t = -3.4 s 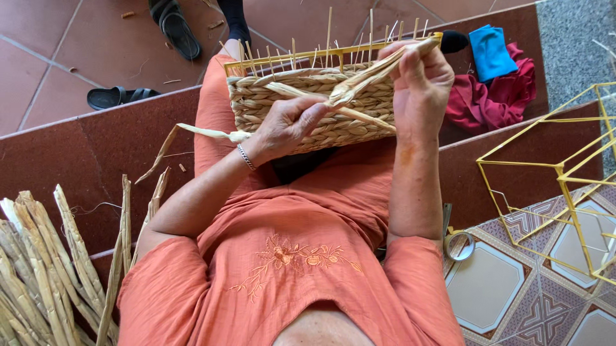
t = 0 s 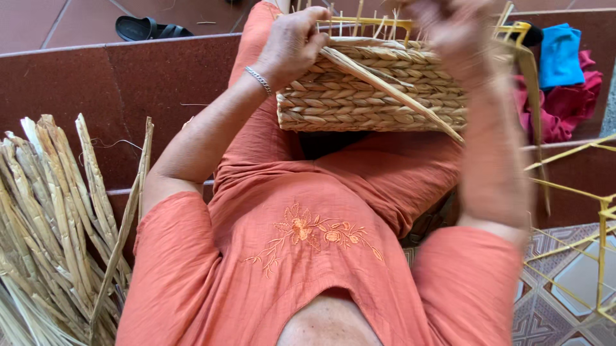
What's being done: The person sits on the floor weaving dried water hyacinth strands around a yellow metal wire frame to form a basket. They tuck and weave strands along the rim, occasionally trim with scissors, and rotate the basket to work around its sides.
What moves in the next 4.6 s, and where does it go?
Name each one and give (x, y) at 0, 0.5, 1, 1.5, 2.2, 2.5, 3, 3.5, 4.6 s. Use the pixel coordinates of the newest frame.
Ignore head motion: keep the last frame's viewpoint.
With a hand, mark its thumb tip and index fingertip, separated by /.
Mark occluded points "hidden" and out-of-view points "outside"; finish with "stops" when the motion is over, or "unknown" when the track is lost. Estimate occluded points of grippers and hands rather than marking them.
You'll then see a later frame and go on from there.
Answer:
woven basket on yellow wire frame: (380, 82) (391, 80) (392, 80) (393, 80) (391, 78) (389, 76) (391, 74) (392, 75) (392, 80)
long flat water hyacinth strand: (522, 62) (470, 75) (476, 67) (481, 64) (487, 65) (492, 65) (472, 84) (465, 129) (467, 138)
thick rounded water hyacinth strand: (395, 93) (426, 117) (434, 129) (437, 118) (461, 91) (367, 11) (350, 6) (469, 76) (449, 95)
left hand: (324, 35)/(326, 16) (318, 57)/(317, 52) (330, 38)/(326, 34) (335, 27)/(337, 7) (337, 61)/(348, 50) (338, 37)/(334, 32) (339, 34)/(338, 23) (354, 47)/(356, 42) (357, 32)/(350, 24)
right hand: (392, 15)/(396, 18) (345, 42)/(355, 45) (345, 44)/(356, 33) (360, 84)/(375, 70) (369, 58)/(372, 53) (370, 46)/(374, 43) (359, 40)/(361, 45) (352, 65)/(351, 61) (372, 51)/(384, 61)

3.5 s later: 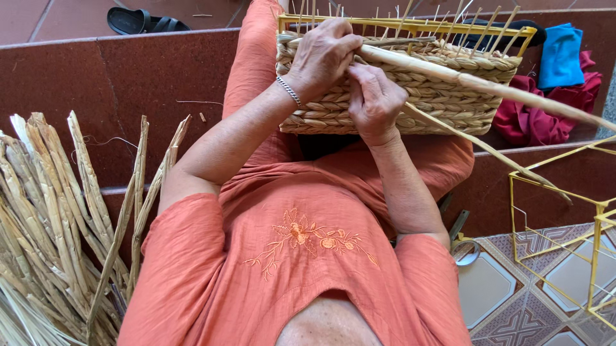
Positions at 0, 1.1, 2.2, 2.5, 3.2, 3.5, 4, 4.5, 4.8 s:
long flat water hyacinth strand: (467, 137) (468, 144) (473, 137) (516, 26) (408, 17) (431, 26) (391, 44) (482, 117) (434, 79)
thick rounded water hyacinth strand: (472, 82) (450, 100) (470, 85) (483, 81) (447, 111) (440, 118) (402, 94) (403, 100) (413, 107)
left hand: (355, 49)/(357, 43) (359, 33)/(352, 26) (351, 56)/(367, 41) (365, 51)/(368, 42) (365, 44)/(361, 33) (363, 61)/(368, 48) (365, 58)/(359, 55) (376, 35)/(371, 25) (383, 46)/(375, 34)
right hand: (354, 69)/(353, 65) (373, 53)/(386, 64) (384, 75)/(392, 76) (392, 46)/(396, 49) (369, 55)/(372, 55) (372, 58)/(372, 53) (388, 53)/(410, 39) (403, 63)/(414, 84) (447, 79)/(466, 96)

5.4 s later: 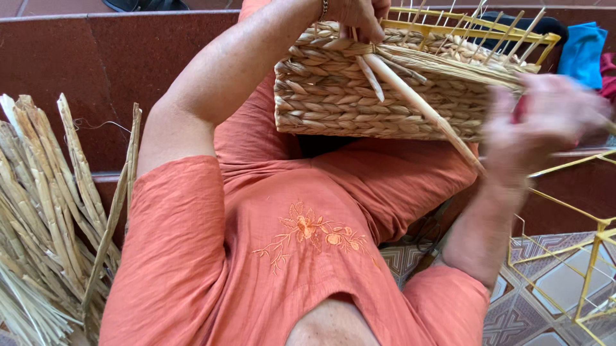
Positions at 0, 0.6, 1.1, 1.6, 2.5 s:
woven basket on yellow wire frame: (399, 82) (408, 83) (414, 86) stops
long flat water hyacinth strand: (476, 75) (517, 79) (544, 130) (525, 148) (521, 139)
thick rounded water hyacinth strand: (424, 108) (477, 120) (519, 78) (511, 93) (452, 21)
left hand: (389, 46)/(383, 37) (391, 47)/(384, 36) (400, 54)/(391, 40) (397, 22)/(396, 12) (394, 45)/(396, 36)
right hand: (485, 100)/(516, 85) (399, 77)/(412, 69) (421, 46)/(428, 51) (419, 54)/(430, 59) (435, 12)/(432, 17)

